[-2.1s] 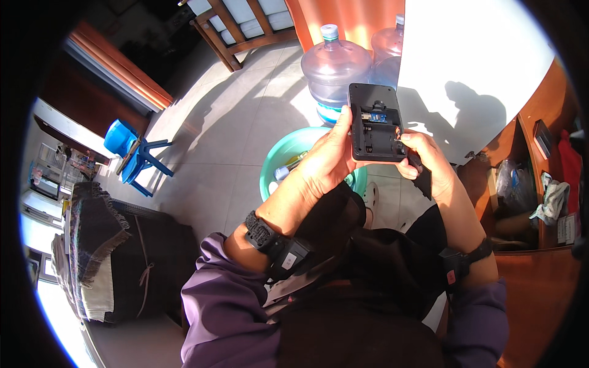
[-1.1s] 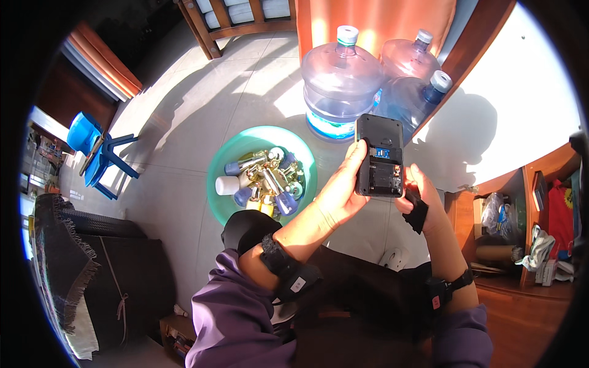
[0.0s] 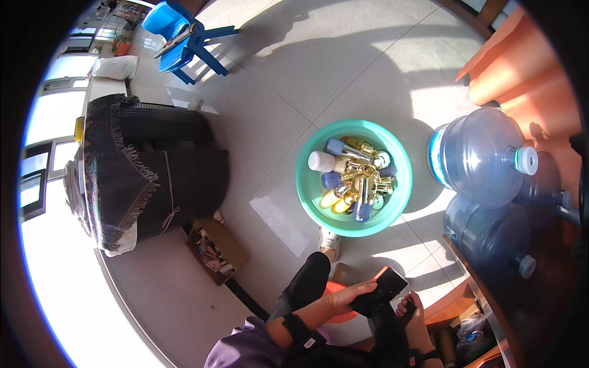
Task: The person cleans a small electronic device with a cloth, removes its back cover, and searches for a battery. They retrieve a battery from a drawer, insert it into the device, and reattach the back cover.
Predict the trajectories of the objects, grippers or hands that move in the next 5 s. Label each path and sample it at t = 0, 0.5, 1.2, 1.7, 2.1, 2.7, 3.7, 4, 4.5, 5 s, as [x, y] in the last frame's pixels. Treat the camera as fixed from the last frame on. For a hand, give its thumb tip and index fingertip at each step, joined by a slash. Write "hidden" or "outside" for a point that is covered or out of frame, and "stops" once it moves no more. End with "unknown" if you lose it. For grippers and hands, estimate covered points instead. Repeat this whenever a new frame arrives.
black electronic device: [379, 292] [238, 315] [80, 165] [98, 35] [114, 8] [111, 9] [101, 42] [97, 44] [90, 59] [95, 56]
small black screwdriver: [409, 305] [439, 327] [464, 272] outside hidden hidden outside outside [122, 20] [136, 2]
left hand: [377, 283]/[389, 285] [213, 307]/[250, 300] [70, 164]/[91, 148] [87, 45]/[106, 28] [103, 19]/[119, 5] [103, 17]/[115, 7] [95, 49]/[103, 43] [91, 50]/[99, 46] [85, 64]/[91, 60] [91, 60]/[96, 56]
right hand: [415, 291]/[410, 297] [442, 308]/[440, 311] [481, 198]/[473, 232] outside outside outside outside [139, 2]/[140, 2] [119, 23]/[120, 24] [134, 3]/[136, 3]

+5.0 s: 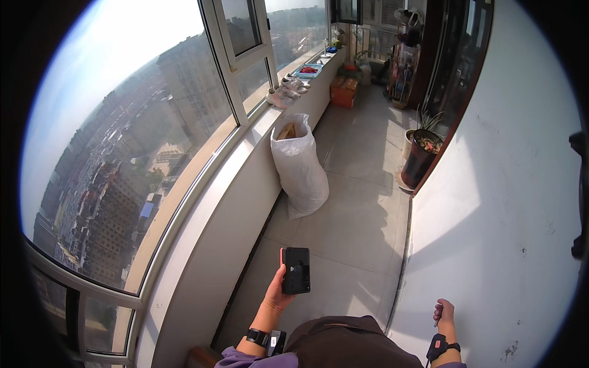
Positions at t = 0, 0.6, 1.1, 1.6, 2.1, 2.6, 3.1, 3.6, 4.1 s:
black electronic device: [295, 270] [332, 166] [337, 105] [359, 81] [364, 67] [395, 65] [422, 67] [449, 76] [473, 86]
small black screwdriver: [437, 316] [436, 229] [432, 175] [425, 141] [423, 113] [429, 112] [439, 103] [469, 79] hidden
orange curtain: hidden hidden hidden hidden hidden [469, 94] [469, 94] [469, 94] [501, 95]
teal curtain: hidden hidden hidden hidden hidden [483, 71] [483, 71] [483, 71] [500, 82]
left hand: [282, 266]/[297, 262] [321, 160]/[332, 162] [329, 100]/[339, 104] [353, 75]/[360, 80] [360, 63]/[365, 66] [392, 61]/[397, 66] [420, 63]/[424, 68] [449, 73]/[451, 79] [473, 84]/[475, 89]
right hand: [440, 301]/[438, 302] [435, 215]/[433, 217] [430, 166]/[430, 168] [425, 136]/[426, 138] [423, 110]/[422, 111] [432, 110]/[431, 112] [444, 103]/[443, 104] [476, 76]/[481, 79] [497, 85]/[498, 84]

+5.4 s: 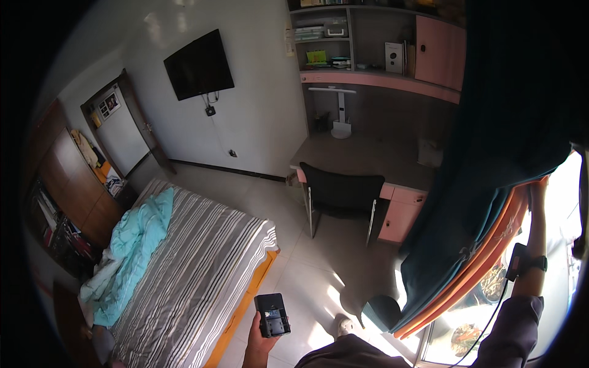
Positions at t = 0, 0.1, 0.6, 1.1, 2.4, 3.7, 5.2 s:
black electronic device: [272, 315] [277, 291] [299, 196] [322, 133] [328, 131] [324, 136] [325, 136]
orange curtain: [483, 258] [481, 240] [489, 193] [379, 92] stops
teal curtain: [488, 175] [486, 166] [493, 147] stops
light blue tissue pack: hidden [363, 65] [363, 65] [363, 65] [363, 65] [374, 49] [363, 66]
yellow and black battery: hidden hidden hidden hidden hidden [389, 53] [388, 74]
left hand: [256, 311]/[274, 304] [261, 288]/[279, 281] [287, 190]/[303, 192] [311, 127]/[326, 131] [319, 123]/[333, 132] [315, 129]/[329, 136] [317, 129]/[329, 136]
right hand: [538, 167]/[534, 164] [534, 155]/[531, 154] [529, 185]/[537, 188] [399, 102]/[398, 101] [382, 62]/[384, 63] [380, 53]/[383, 56] [386, 75]/[388, 74]

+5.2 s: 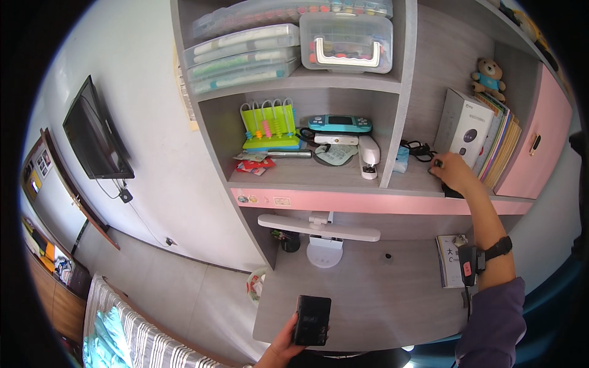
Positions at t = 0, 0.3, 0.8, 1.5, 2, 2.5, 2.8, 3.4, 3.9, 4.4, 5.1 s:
black electronic device: [313, 320] [314, 324] [302, 330] [302, 333] [299, 330] [307, 324] [310, 324] [311, 332] [310, 340] [352, 340] [346, 336]
black battery cover: [451, 191] [434, 177] [444, 180] [414, 266] [389, 311] [415, 299] [415, 310] [420, 342] [426, 349] [439, 325] [462, 263]
yellow and black battery: [437, 164] [424, 150] [435, 147] [443, 245] [383, 287] [414, 272] [413, 283] [426, 317] [434, 327] [447, 321] [453, 230]
left hand: [294, 312]/[318, 310] [297, 315]/[321, 313] [282, 321]/[309, 319] [284, 324]/[308, 322] [283, 322]/[306, 321] [292, 318]/[313, 322] [294, 317]/[315, 321] [294, 320]/[318, 326] [296, 329]/[321, 333] [339, 331]/[358, 333] [333, 329]/[350, 327]
right hand: [433, 166]/[434, 162] [425, 159]/[424, 151] [429, 151]/[428, 141] [433, 238]/[436, 237] [375, 287]/[376, 288] [403, 270]/[407, 275] [400, 282]/[403, 285] [416, 313]/[417, 317] [425, 325]/[423, 327] [440, 319]/[440, 320] [444, 228]/[445, 221]

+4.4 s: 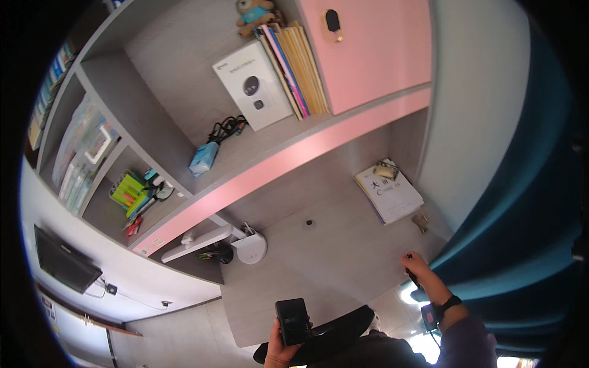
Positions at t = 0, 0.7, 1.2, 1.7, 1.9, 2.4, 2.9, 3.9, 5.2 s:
black electronic device: [293, 321] [288, 318] [270, 324] [273, 321] [273, 321] [263, 330] [254, 331] [290, 342] outside
black battery cover: [369, 280] [314, 221] [274, 157] [240, 185] [223, 233] [202, 204] [197, 195] [412, 313] hidden
small black screwdriver: [412, 277] hidden hidden hidden hidden hidden hidden hidden outside
light blue tissue pack: [203, 158] [203, 158] [228, 139] [202, 162] [208, 162] [208, 162] [208, 162] [208, 162] hidden
yellow and black battery: [409, 257] [281, 193] [244, 132] [218, 156] [196, 212] [176, 194] [170, 179] [402, 294] hidden
left hand: [273, 318]/[298, 312] [270, 318]/[291, 309] [253, 326]/[274, 316] [257, 322]/[276, 313] [256, 322]/[275, 312] [247, 330]/[265, 321] [240, 332]/[256, 324] [273, 341]/[294, 335] outside
right hand: [398, 259]/[402, 258] [267, 198]/[267, 189] [240, 137]/[238, 132] [210, 162]/[203, 155] [195, 212]/[183, 208] [178, 201]/[174, 192] [168, 192]/[174, 183] [392, 297]/[394, 298] outside

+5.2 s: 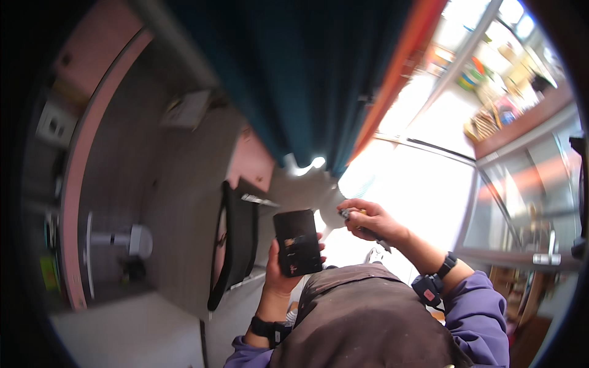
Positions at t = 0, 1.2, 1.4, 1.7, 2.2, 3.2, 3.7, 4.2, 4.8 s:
black electronic device: [298, 242] [500, 195] [502, 172] [504, 148] [503, 119] [467, 51] [449, 36] [413, 17] outside
black battery cover: hidden [521, 231] [520, 209] [515, 184] [510, 133] [491, 73] [472, 46] [439, 21] hidden
small black screwdriver: [374, 236] [522, 230] hidden hidden hidden [489, 70] [469, 44] hidden hidden
yellow and black battery: [347, 213] [518, 207] [513, 187] [508, 162] [508, 131] [474, 58] [457, 42] [421, 22] [393, 2]
yellow and black battery: hidden [525, 213] [520, 191] [516, 171] [505, 122] [481, 63] [459, 39] [427, 17] hidden
left hand: [268, 237]/[307, 227] [495, 179]/[505, 196] [497, 155]/[504, 174] [501, 135]/[504, 151] [501, 112]/[502, 120] [461, 44]/[466, 50] [443, 32]/[446, 34] [408, 15]/[411, 16] outside
right hand: [352, 214]/[343, 212] [520, 209]/[517, 206] [515, 187]/[514, 185] [510, 162]/[510, 163] [509, 132]/[509, 130] [481, 62]/[476, 60] [460, 37]/[454, 37] [425, 15]/[425, 15] outside

